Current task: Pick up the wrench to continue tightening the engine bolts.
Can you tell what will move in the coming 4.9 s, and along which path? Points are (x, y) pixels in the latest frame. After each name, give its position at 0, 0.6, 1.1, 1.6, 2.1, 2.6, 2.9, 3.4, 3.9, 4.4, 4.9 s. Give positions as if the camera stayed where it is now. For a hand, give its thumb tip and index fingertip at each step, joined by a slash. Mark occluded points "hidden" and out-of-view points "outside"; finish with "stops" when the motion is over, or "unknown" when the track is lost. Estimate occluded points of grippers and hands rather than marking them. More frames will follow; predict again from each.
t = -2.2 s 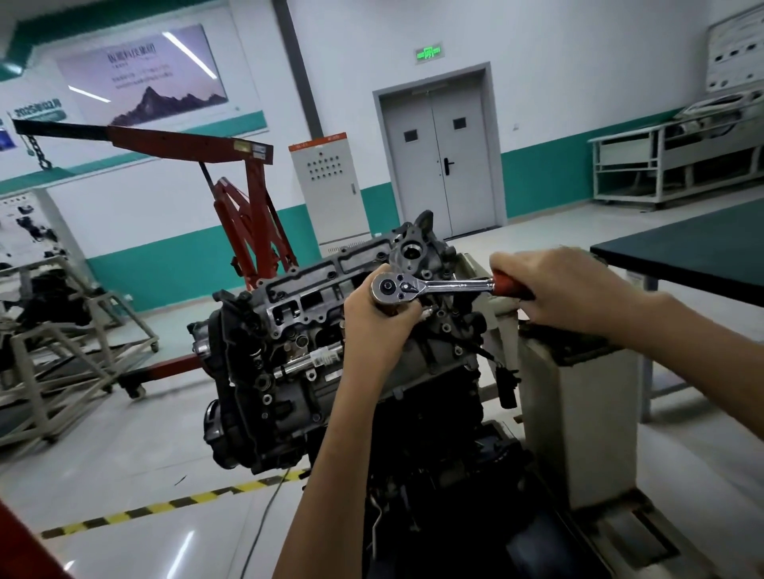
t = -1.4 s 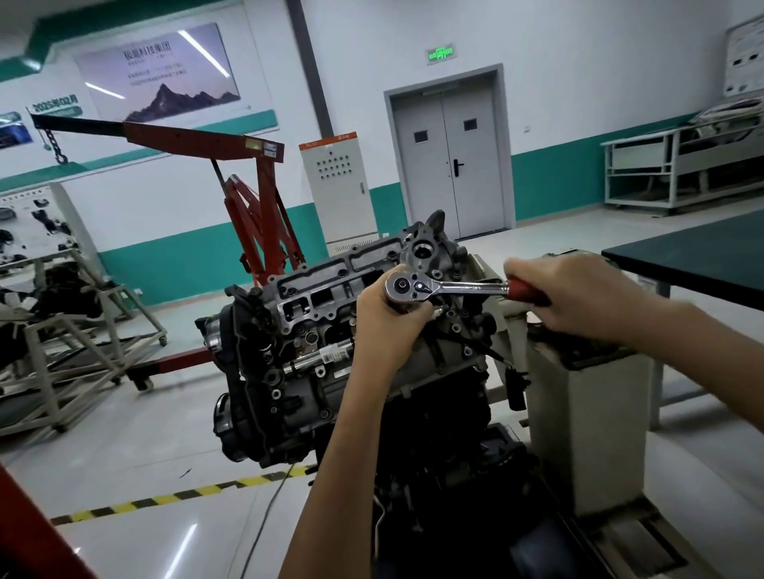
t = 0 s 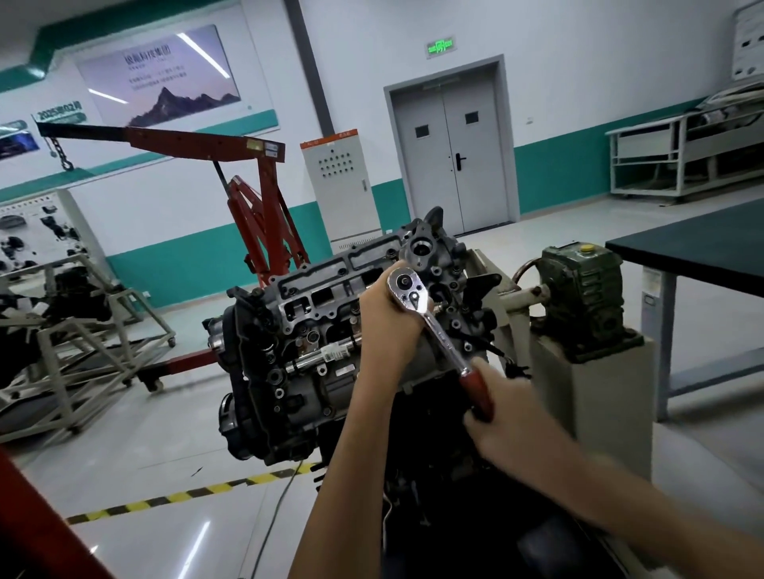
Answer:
ratchet wrench with red handle: (449, 346) (432, 355) (478, 292) (446, 350) (454, 344) (482, 294) (458, 338) (479, 293) (428, 357) (472, 320) (479, 313)
left hand: (423, 302)/(416, 299) (429, 306)/(420, 296) (423, 304)/(423, 294) (420, 299)/(411, 302) (428, 301)/(420, 292) (428, 301)/(425, 293) (429, 299)/(421, 283) (427, 302)/(426, 290) (428, 298)/(414, 301) (432, 301)/(423, 297) (427, 298)/(421, 300)
right hand: (467, 417)/(458, 391) (425, 436)/(428, 416) (520, 311)/(508, 299) (460, 419)/(459, 396) (470, 406)/(470, 388) (526, 319)/(514, 295) (478, 400)/(482, 388) (526, 314)/(514, 300) (418, 438)/(421, 421) (509, 368)/(496, 344) (517, 357)/(500, 334)

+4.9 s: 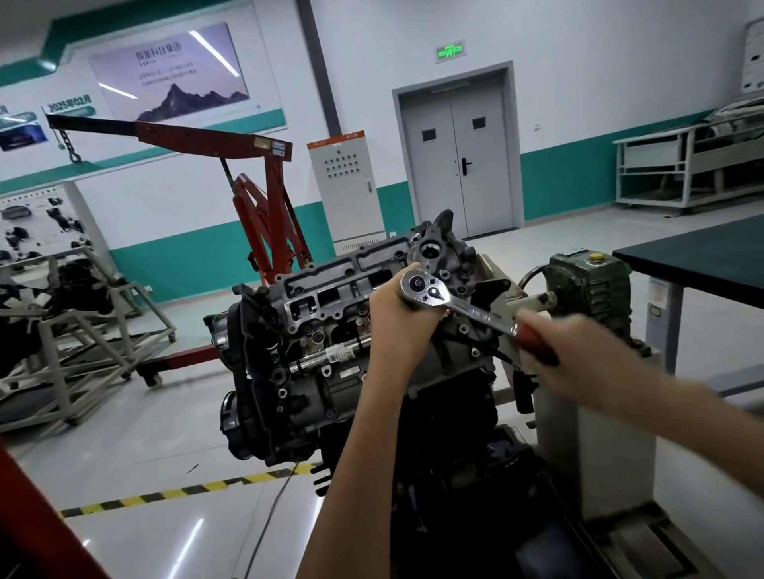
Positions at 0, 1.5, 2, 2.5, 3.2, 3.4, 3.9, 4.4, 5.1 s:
ratchet wrench with red handle: (489, 319) (447, 361) (480, 330) (486, 313) (462, 344) (486, 286) (433, 364) (489, 312) (493, 293)
right hand: (527, 364)/(510, 340) (446, 439)/(450, 425) (510, 385)/(501, 367) (525, 344)/(515, 333) (487, 411)/(479, 391) (537, 302)/(527, 290) (427, 442)/(431, 430) (528, 348)/(513, 332) (539, 315)/(525, 299)

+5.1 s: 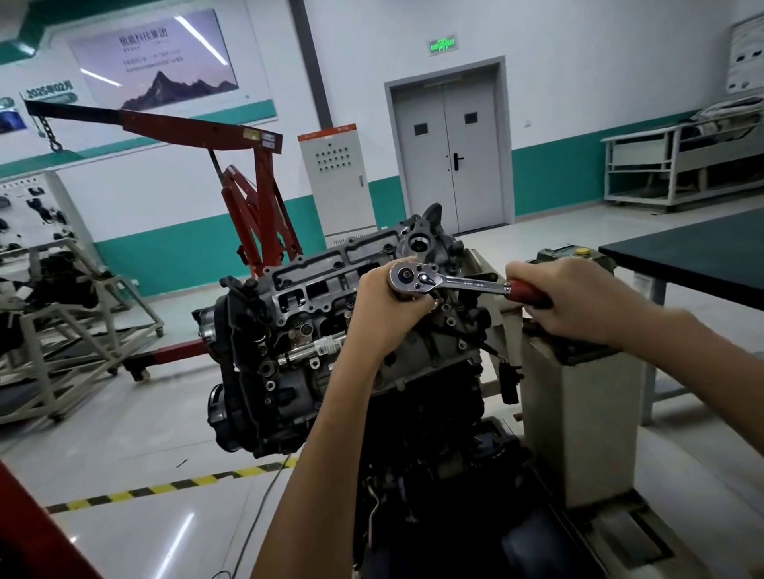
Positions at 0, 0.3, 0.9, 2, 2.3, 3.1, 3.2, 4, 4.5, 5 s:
ratchet wrench with red handle: (480, 285) (442, 347) (472, 299) (419, 352) (468, 307) (468, 314) (475, 291) (478, 288) (419, 355) (479, 290)
left hand: (427, 297)/(427, 294) (429, 293)/(427, 284) (426, 291)/(419, 297) (419, 288)/(409, 293) (423, 295)/(412, 294) (421, 296)/(413, 298) (428, 293)/(420, 295) (429, 297)/(423, 293) (423, 287)/(412, 293) (429, 293)/(418, 292)
right hand: (525, 308)/(511, 291) (440, 424)/(442, 409) (515, 322)/(499, 305) (395, 429)/(423, 431) (494, 347)/(500, 348) (496, 356)/(490, 352) (505, 312)/(499, 302) (505, 308)/(503, 300) (402, 425)/(402, 421) (507, 311)/(504, 302)

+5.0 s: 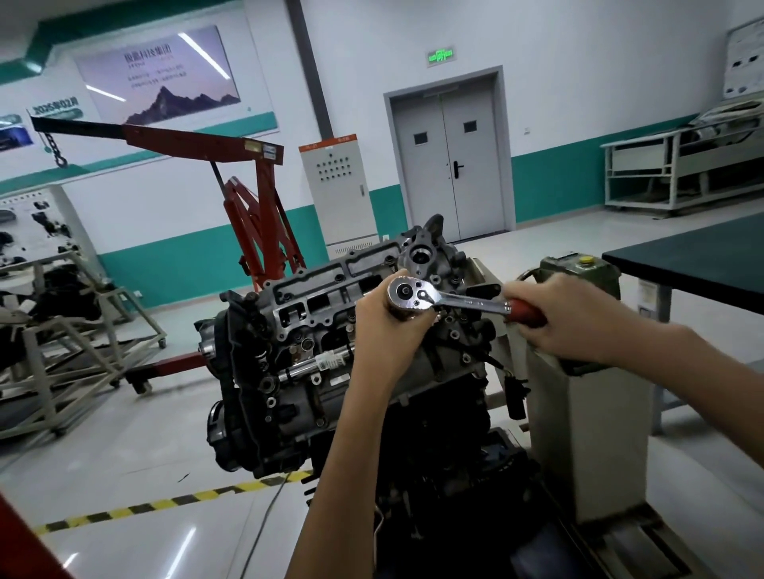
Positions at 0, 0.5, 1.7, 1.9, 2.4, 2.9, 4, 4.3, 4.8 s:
ratchet wrench with red handle: (482, 304) (465, 343) (463, 346) (425, 370) (475, 318) (460, 347) (478, 303) (428, 369) (480, 291)
left hand: (431, 308)/(420, 307) (424, 307)/(417, 309) (426, 309)/(423, 307) (423, 298)/(416, 308) (428, 307)/(423, 309) (415, 303)/(412, 310) (430, 304)/(417, 312) stops
right hand: (512, 325)/(508, 316) (492, 394)/(487, 387) (485, 397)/(485, 392) (418, 440)/(421, 435) (510, 345)/(500, 335) (483, 405)/(486, 395) (516, 318)/(507, 307) (413, 450)/(427, 444) (516, 302)/(515, 288)

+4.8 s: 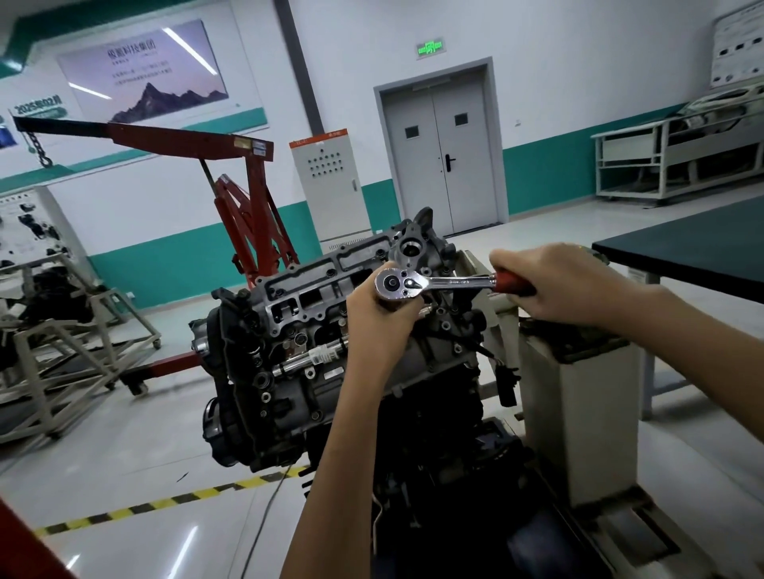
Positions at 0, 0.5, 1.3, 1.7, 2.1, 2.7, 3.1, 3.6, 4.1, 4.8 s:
ratchet wrench with red handle: (468, 282) (424, 357) (417, 363) (467, 295) (410, 360) (444, 346) (447, 340) (433, 351) (468, 291) (462, 318)
left hand: (420, 296)/(414, 298) (406, 298)/(399, 305) (411, 301)/(401, 304) (421, 301)/(414, 294) (407, 305)/(396, 306) (418, 305)/(415, 292) (410, 301)/(405, 305) (418, 301)/(413, 290) (419, 302)/(416, 292) (416, 303)/(410, 297)
right hand: (504, 291)/(502, 278) (426, 431)/(429, 421) (410, 443)/(421, 434) (508, 314)/(496, 294) (392, 444)/(416, 435) (449, 404)/(469, 407) (466, 398)/(476, 397) (435, 411)/(452, 418) (497, 308)/(496, 300) (491, 360)/(485, 351)

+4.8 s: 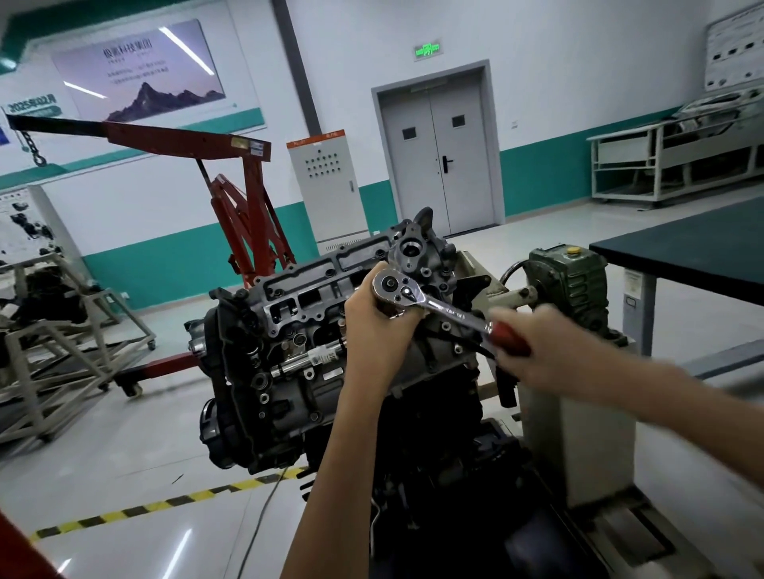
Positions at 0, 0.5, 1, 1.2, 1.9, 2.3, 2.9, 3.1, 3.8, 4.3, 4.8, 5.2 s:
ratchet wrench with red handle: (463, 318) (430, 357) (471, 284) (454, 336) (467, 291) (414, 363) (444, 346) (426, 358) (431, 353) (470, 294) (440, 345) (462, 313)
right hand: (493, 360)/(487, 351) (418, 426)/(432, 428) (500, 297)/(501, 286) (473, 391)/(476, 385) (503, 309)/(497, 299) (406, 435)/(413, 433) (455, 412)/(467, 404) (424, 434)/(424, 430) (424, 432)/(436, 426) (508, 316)/(500, 309) (459, 414)/(459, 404) (501, 353)/(486, 341)

